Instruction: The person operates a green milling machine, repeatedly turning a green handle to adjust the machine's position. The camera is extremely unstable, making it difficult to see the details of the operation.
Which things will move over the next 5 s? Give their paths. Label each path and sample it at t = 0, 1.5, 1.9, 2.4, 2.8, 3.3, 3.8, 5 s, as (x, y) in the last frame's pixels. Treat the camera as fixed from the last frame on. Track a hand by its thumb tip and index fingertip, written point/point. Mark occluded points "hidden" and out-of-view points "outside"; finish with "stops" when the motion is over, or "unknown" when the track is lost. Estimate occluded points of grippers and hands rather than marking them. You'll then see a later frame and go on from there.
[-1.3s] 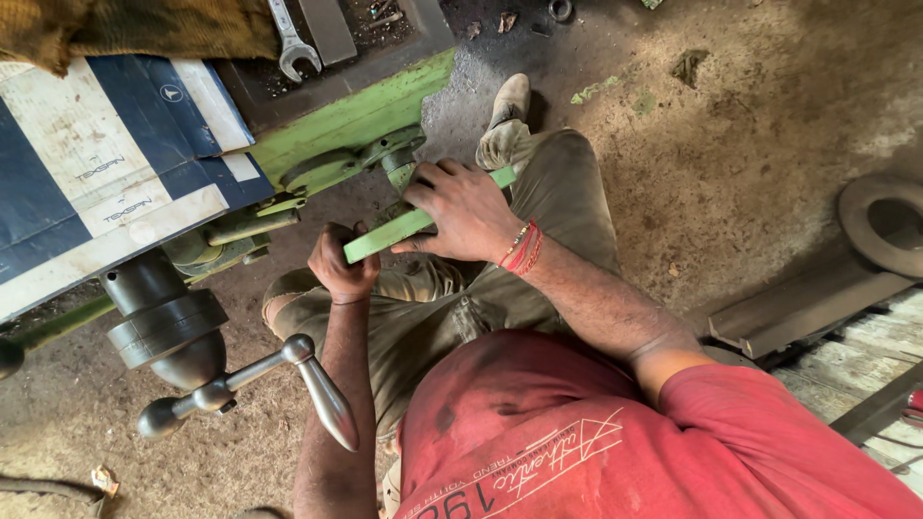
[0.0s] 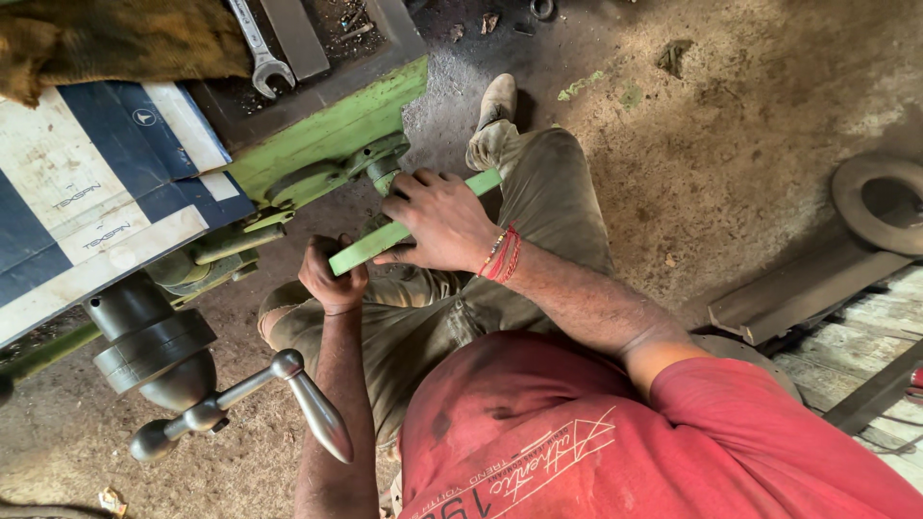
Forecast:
left hand: (347, 237)/(338, 250) (345, 236)/(336, 250) (356, 245)/(338, 238) (349, 228)/(330, 240) (351, 241)/(329, 239) (387, 262)/(362, 235) (390, 238)/(367, 227) (387, 248)/(364, 230)
right hand: (382, 266)/(394, 212) (379, 265)/(388, 217) (376, 264)/(384, 216) (376, 247)/(377, 197) (394, 237)/(410, 188) (382, 259)/(406, 204) (399, 252)/(410, 194) (418, 249)/(412, 202)

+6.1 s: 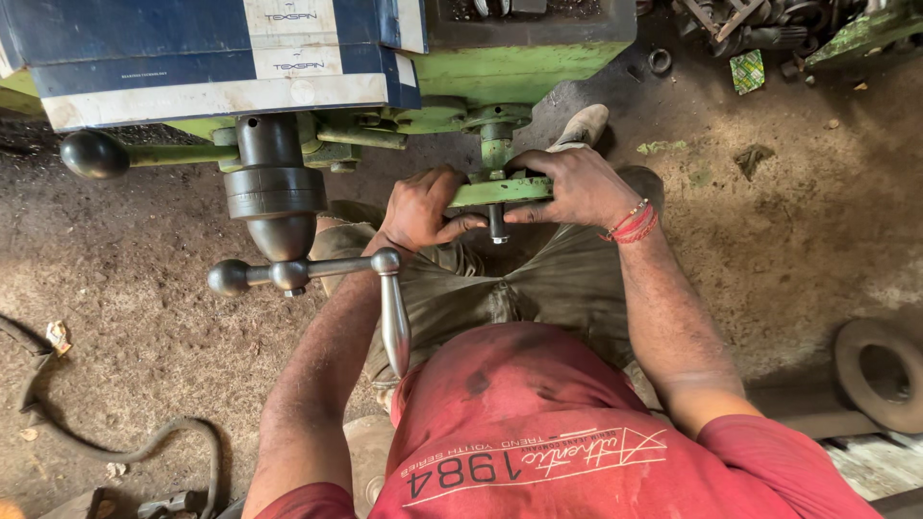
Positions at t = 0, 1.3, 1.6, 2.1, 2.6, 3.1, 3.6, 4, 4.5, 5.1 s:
left hand: (483, 222)/(460, 178) (483, 217)/(455, 190) (485, 219)/(454, 188) (481, 216)/(450, 186) (475, 208)/(445, 183) (466, 218)/(447, 177) (459, 178)/(459, 169) (468, 187)/(455, 176) (476, 207)/(453, 184) (473, 206)/(449, 183)
right hand: (509, 224)/(517, 171) (503, 223)/(508, 167) (505, 215)/(503, 163) (502, 221)/(498, 170) (489, 219)/(488, 165) (484, 224)/(477, 165) (489, 222)/(477, 166) (488, 219)/(475, 167) (489, 217)/(469, 167) (481, 217)/(465, 165)

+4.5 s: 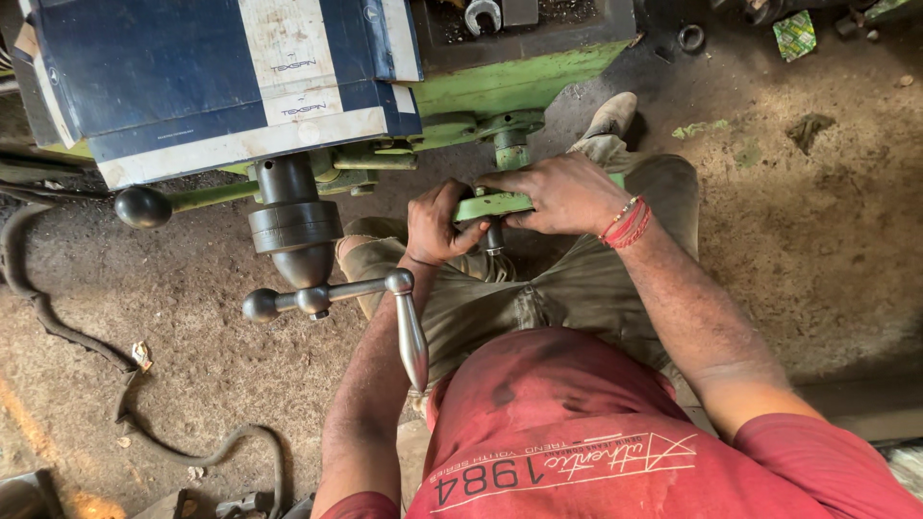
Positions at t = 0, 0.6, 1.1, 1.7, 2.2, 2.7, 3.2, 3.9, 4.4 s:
left hand: (491, 219)/(468, 198) (488, 218)/(464, 197) (483, 218)/(463, 195) (479, 217)/(459, 200) (476, 216)/(457, 200) (475, 217)/(456, 199) (473, 219)/(455, 196) (470, 215)/(451, 194) (466, 216)/(448, 196)
right hand: (504, 228)/(481, 180) (494, 230)/(477, 180) (495, 229)/(476, 181) (487, 230)/(471, 182) (488, 230)/(469, 184) (486, 230)/(471, 184) (483, 230)/(482, 197) (489, 227)/(478, 190) (492, 221)/(480, 187)

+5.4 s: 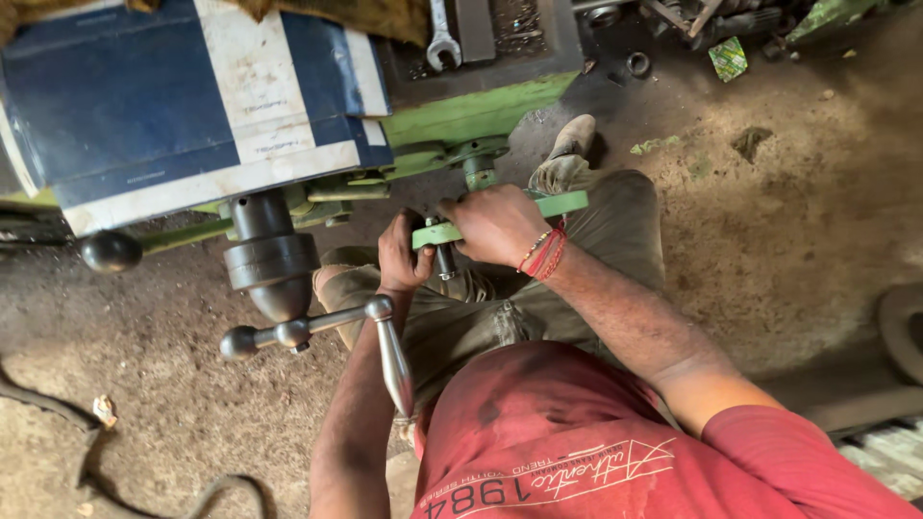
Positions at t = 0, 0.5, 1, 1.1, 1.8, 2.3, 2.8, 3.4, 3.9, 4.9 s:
green handwheel: (496, 219) (501, 211) (511, 205) (513, 205) (484, 196) (497, 219) (503, 218) stops
left hand: (436, 239)/(421, 220) (469, 248)/(453, 172) (473, 232)/(436, 176) (474, 229)/(447, 186) (465, 230)/(450, 192) (490, 235)/(475, 209) (489, 224)/(472, 208) stops
right hand: (461, 239)/(454, 213) (478, 229)/(473, 222) (484, 210)/(465, 189) (490, 215)/(473, 197) (530, 195)/(506, 176) (518, 227)/(516, 208) (507, 227)/(502, 199) (512, 228)/(510, 196) (511, 220)/(513, 190) (511, 224)/(515, 190)

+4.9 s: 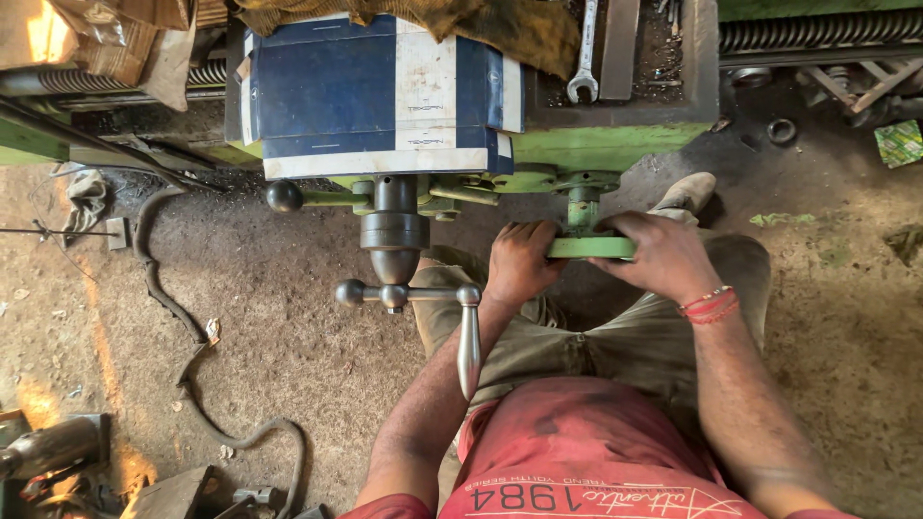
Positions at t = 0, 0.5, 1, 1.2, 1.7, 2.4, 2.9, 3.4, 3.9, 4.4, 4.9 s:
green handwheel: (587, 248) (585, 248) (571, 253) (575, 253) (578, 252) (585, 238) (585, 237) (589, 235) (589, 229) (574, 243) (571, 234)
left hand: (564, 254)/(554, 235) (561, 252)/(550, 233) (548, 255)/(538, 238) (546, 254)/(539, 240) (547, 255)/(540, 242) (559, 247)/(550, 227) (556, 248)/(545, 226) (561, 246)/(551, 219) (557, 245)/(550, 212) (539, 250)/(528, 229) (541, 238)/(532, 217)
right hand: (593, 260)/(605, 229) (598, 255)/(611, 232) (588, 263)/(598, 234) (588, 263)/(596, 235) (586, 264)/(598, 236) (600, 259)/(610, 224) (604, 253)/(619, 229) (608, 245)/(623, 215) (605, 241)/(623, 200) (575, 261)/(607, 230) (580, 252)/(616, 226)

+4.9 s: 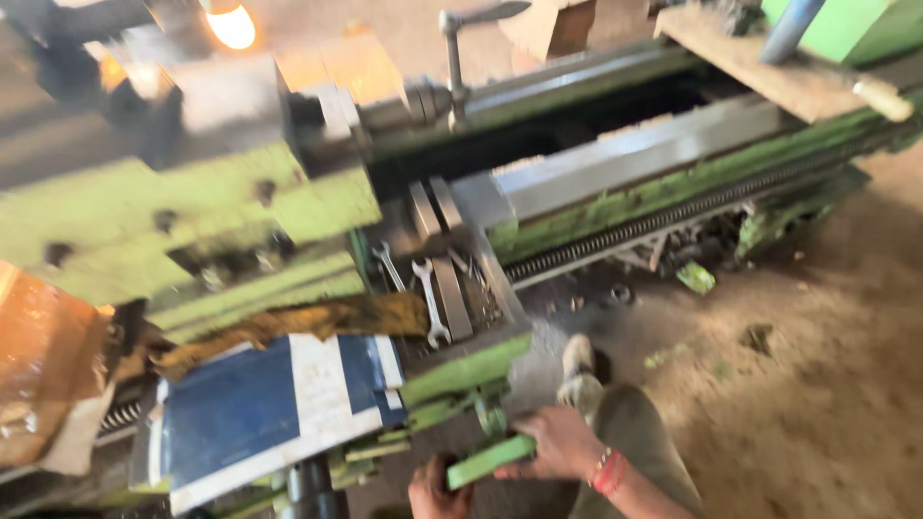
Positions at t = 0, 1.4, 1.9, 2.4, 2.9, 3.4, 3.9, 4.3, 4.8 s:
left hand: (471, 473)/(455, 455) (477, 452)/(458, 447) (469, 458)/(455, 452) (467, 470)/(455, 458) stops
right hand: (500, 479)/(521, 439) (497, 480)/(519, 435) (493, 480)/(514, 436) (491, 480)/(512, 437) (492, 474)/(504, 426) (491, 476)/(508, 435) (495, 470)/(512, 431) (491, 471)/(506, 432) (491, 470)/(506, 428)

